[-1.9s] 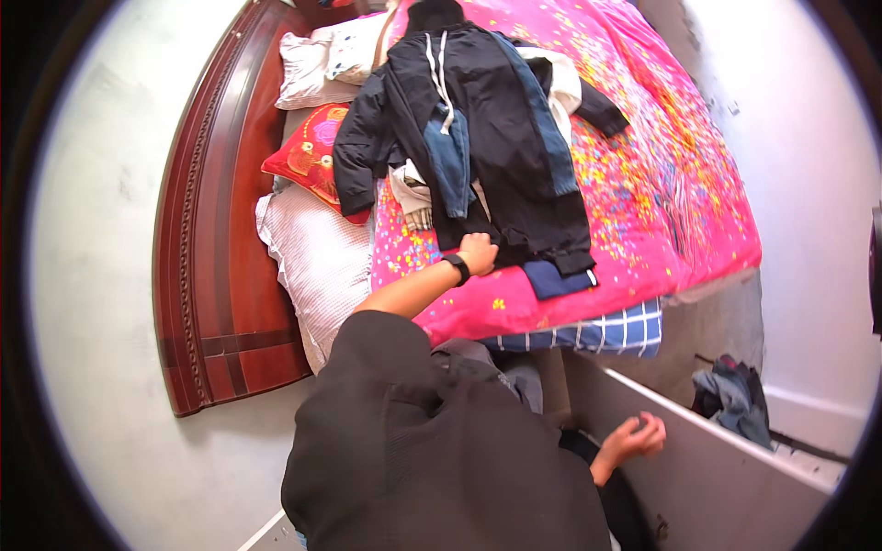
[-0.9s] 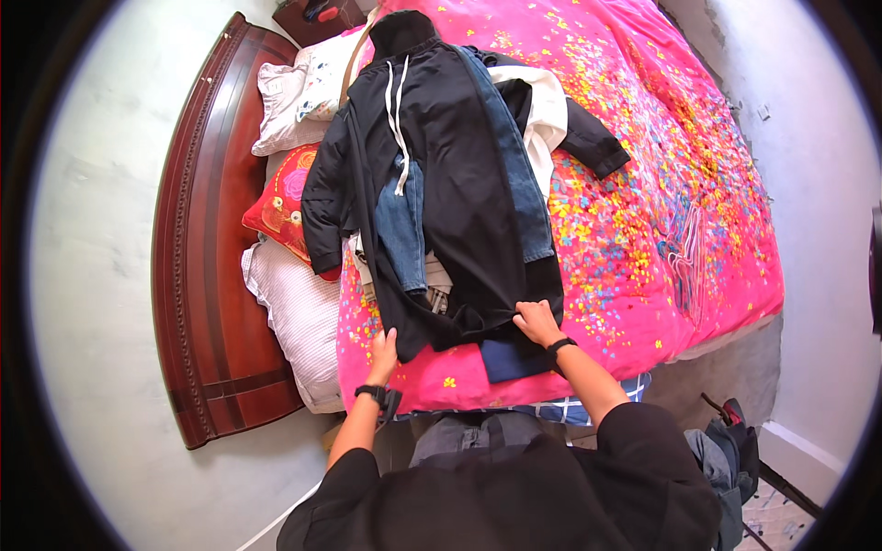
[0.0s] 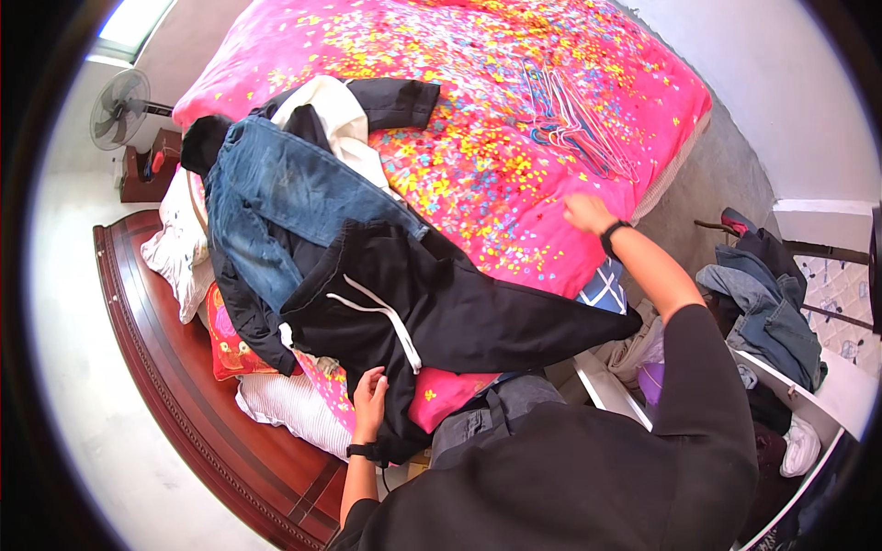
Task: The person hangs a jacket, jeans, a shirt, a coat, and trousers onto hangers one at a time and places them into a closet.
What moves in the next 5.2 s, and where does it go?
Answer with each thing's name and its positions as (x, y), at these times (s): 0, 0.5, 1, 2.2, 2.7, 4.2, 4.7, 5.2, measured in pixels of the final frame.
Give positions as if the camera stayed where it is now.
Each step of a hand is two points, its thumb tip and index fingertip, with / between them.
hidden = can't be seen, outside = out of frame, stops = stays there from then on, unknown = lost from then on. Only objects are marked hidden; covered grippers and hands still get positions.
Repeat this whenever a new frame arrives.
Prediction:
black drawstring trousers: (420, 310) (420, 310) (420, 310) (404, 306) (366, 344) (437, 494) (518, 524) (514, 528)
pink hanger: hidden (566, 129) (436, 341) (282, 215) (313, 272) (418, 514) (556, 545) outside
left hand: (385, 375)/(383, 366) (431, 408)/(429, 401) (461, 352)/(451, 328) (256, 208)/(268, 233) (286, 270)/(290, 297) (374, 502)/(349, 491) (501, 537)/(493, 534) outside
right hand: (566, 209)/(569, 204) (556, 149)/(564, 151) (462, 373)/(474, 369) (377, 220)/(382, 217) (376, 221)/(373, 215) (527, 503)/(549, 501) outside/(559, 550) (528, 548)/(530, 550)

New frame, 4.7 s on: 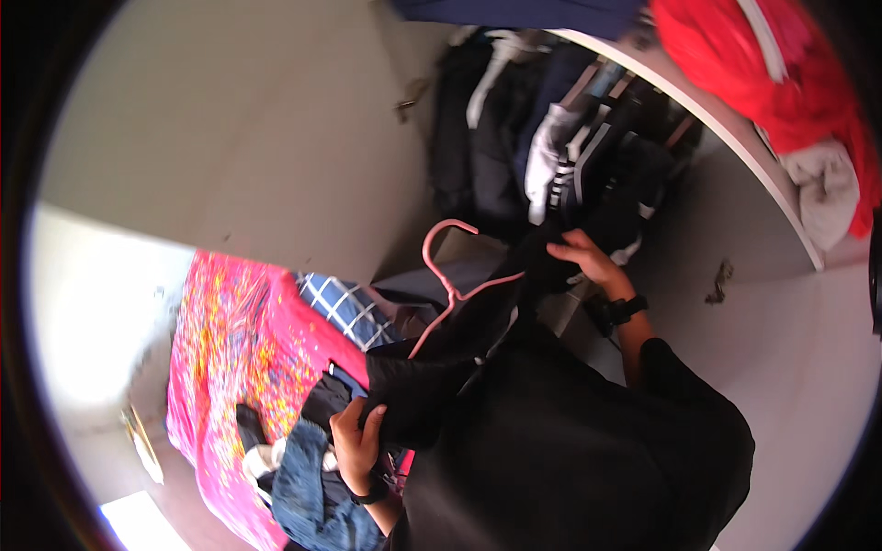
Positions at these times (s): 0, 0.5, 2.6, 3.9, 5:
black drawstring trousers: (448, 351) (612, 290) hidden hidden hidden
blue jeans: (306, 496) (306, 496) (306, 496) outside (285, 446)
pink hanger: (455, 296) (657, 246) hidden hidden hidden
left hand: (381, 399)/(365, 412) (606, 316)/(602, 303) (388, 414)/(385, 420) (402, 486)/(414, 500) (392, 454)/(385, 469)
right hand: (557, 234)/(552, 246) (653, 246)/(661, 238) (515, 246)/(522, 249) (311, 448)/(311, 443) (300, 365)/(296, 366)

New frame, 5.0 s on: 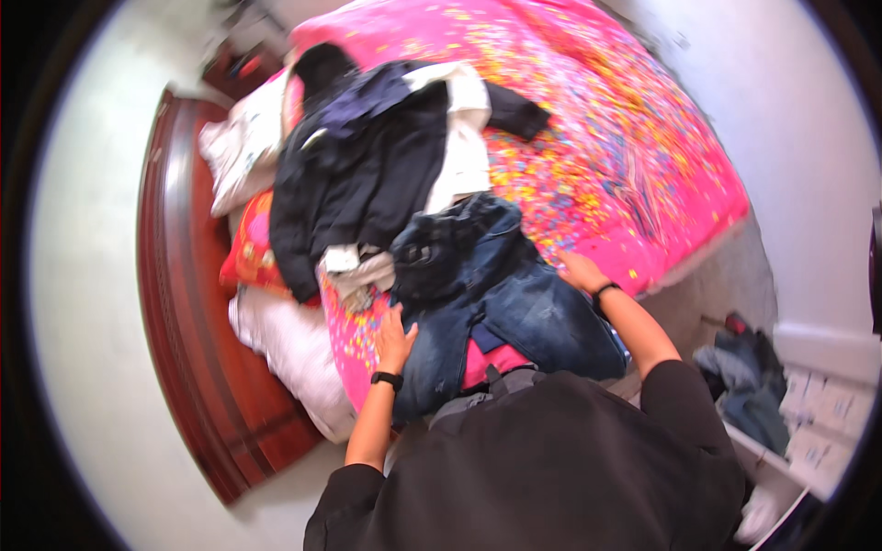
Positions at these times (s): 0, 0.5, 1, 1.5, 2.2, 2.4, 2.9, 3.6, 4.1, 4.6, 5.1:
blue jeans: (489, 296) (498, 288) (513, 285) (503, 293) (467, 320) (468, 317) (468, 317) (482, 327) (494, 315) (497, 316) (501, 303)
pink hanger: hidden hidden (633, 199) (591, 231) (489, 291) (502, 299) (498, 300) (489, 288) (453, 315) (448, 329) (458, 324)
left hand: (414, 322)/(399, 303) (435, 256)/(416, 225) (455, 280)/(444, 273) (452, 344)/(447, 330) (425, 297)/(418, 290) (427, 295)/(420, 287) (436, 294)/(430, 287) (477, 292)/(469, 287) (435, 320)/(431, 320) (424, 354)/(427, 334) (427, 358)/(432, 345)
right hand: (559, 267)/(560, 255) (602, 223)/(614, 209) (596, 211)/(607, 208) (578, 240)/(581, 253) (536, 276)/(560, 284) (555, 279)/(575, 291) (545, 278)/(566, 291) (500, 273)/(503, 260) (531, 250)/(525, 250) (534, 244)/(528, 247) (527, 239)/(534, 237)

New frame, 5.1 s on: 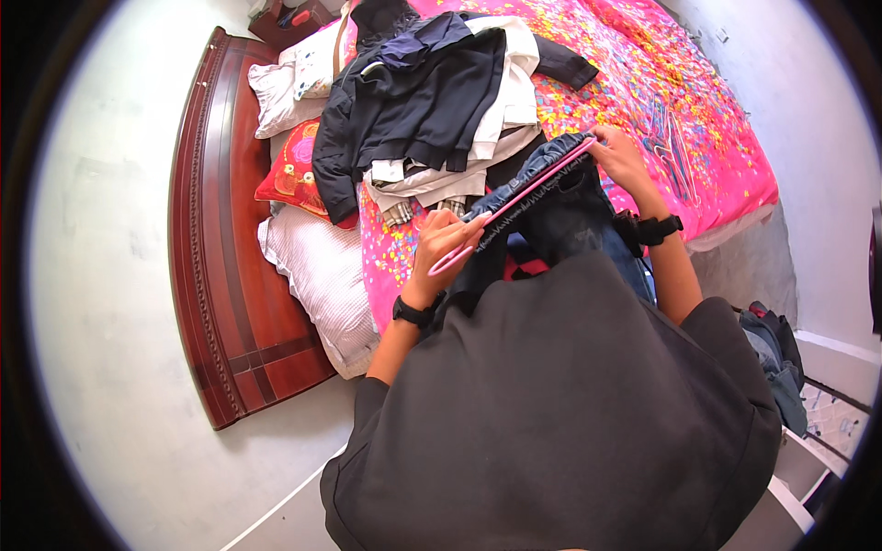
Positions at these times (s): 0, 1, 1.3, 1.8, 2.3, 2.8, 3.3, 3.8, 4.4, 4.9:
blue jeans: (551, 207) (491, 232) (535, 311) (549, 412) (470, 529) (506, 518) (511, 491) hidden hidden hidden
pink hanger: (513, 204) (486, 204) (507, 327) (549, 510) outside hidden hidden hidden hidden hidden
pink hanger: hidden hidden hidden hidden hidden hidden hidden hidden (668, 164) (642, 179)
left hand: (478, 232)/(486, 211) (485, 213)/(490, 202) (458, 327)/(499, 265) (549, 473)/(578, 448) outside/(487, 550) outside (498, 526)/(508, 520) (537, 304)/(532, 292) (524, 282)/(517, 282) (549, 249)/(546, 234)
right hand: (583, 136)/(588, 141) (528, 215)/(547, 200) (565, 348)/(573, 366) (554, 514)/(542, 505) outside outside outside (604, 359)/(606, 361) (642, 176)/(649, 174) (621, 178)/(630, 181)

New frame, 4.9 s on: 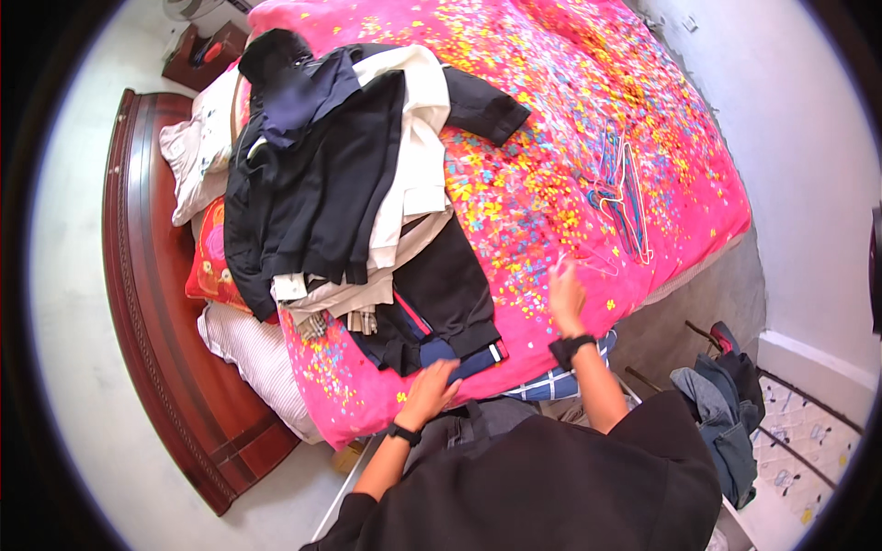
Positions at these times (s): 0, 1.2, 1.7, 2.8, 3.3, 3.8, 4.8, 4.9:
black sweatshirt: (331, 186) (316, 202) (438, 291) (442, 335) (439, 382) (449, 410) (444, 403) (440, 399)
pink hanger: (579, 262) (368, 361) (336, 410) (348, 358) (371, 403) (404, 372) (419, 381) (413, 377)
left hand: (460, 379)/(457, 360) (371, 359)/(372, 358) (343, 398)/(344, 399) (327, 381)/(341, 384) (353, 416)/(369, 403) (369, 388)/(361, 390) (390, 394)/(383, 398) (391, 385)/(383, 387)
right hand: (551, 264)/(565, 263) (361, 219)/(357, 216) (530, 350)/(542, 349) (461, 279)/(467, 263) (440, 306)/(435, 303) (507, 323)/(506, 317) (518, 321)/(522, 305) (507, 334)/(510, 321)

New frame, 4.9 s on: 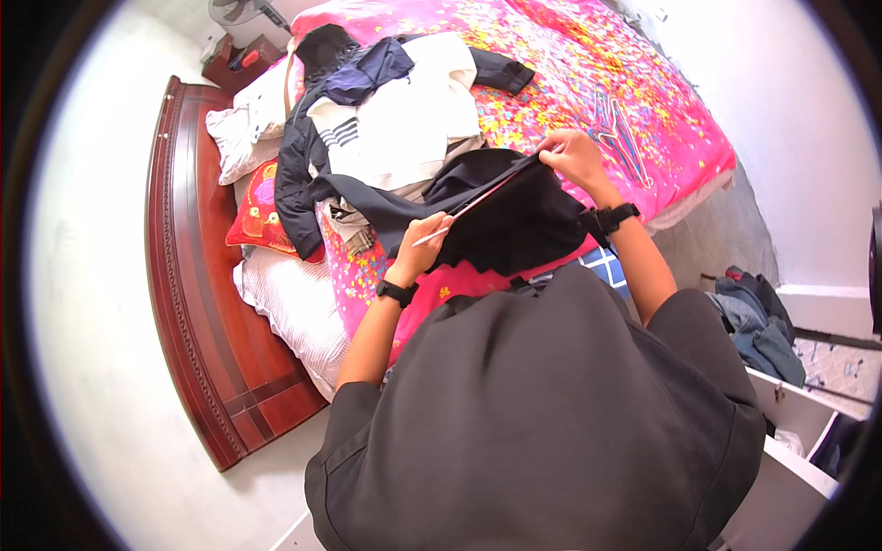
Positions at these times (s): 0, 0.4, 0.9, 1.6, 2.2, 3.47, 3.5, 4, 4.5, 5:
black sweatshirt: (496, 214) (487, 226) (510, 302) (503, 528) outside hidden hidden hidden hidden hidden
pink hanger: (471, 204) (479, 199) (500, 323) (516, 532) hidden hidden hidden hidden hidden hidden
white hanger: (622, 138) (622, 138) (622, 138) (622, 138) (622, 138) (622, 138) (622, 138) (626, 144) (593, 193) (446, 265)
left hand: (451, 216)/(442, 225) (465, 199)/(462, 206) (510, 328)/(506, 318) (506, 489)/(522, 485) outside (511, 282)/(502, 271) (508, 278)/(500, 269) (516, 263)/(513, 262) (515, 248)/(510, 236) (452, 240)/(448, 249)
right hand: (542, 150)/(543, 147) (528, 171)/(525, 154) (508, 342)/(526, 341) (498, 550)/outside outside (584, 252)/(589, 249) (585, 232)/(591, 229) (594, 154)/(595, 155) (581, 221)/(588, 233) (439, 203)/(434, 195)

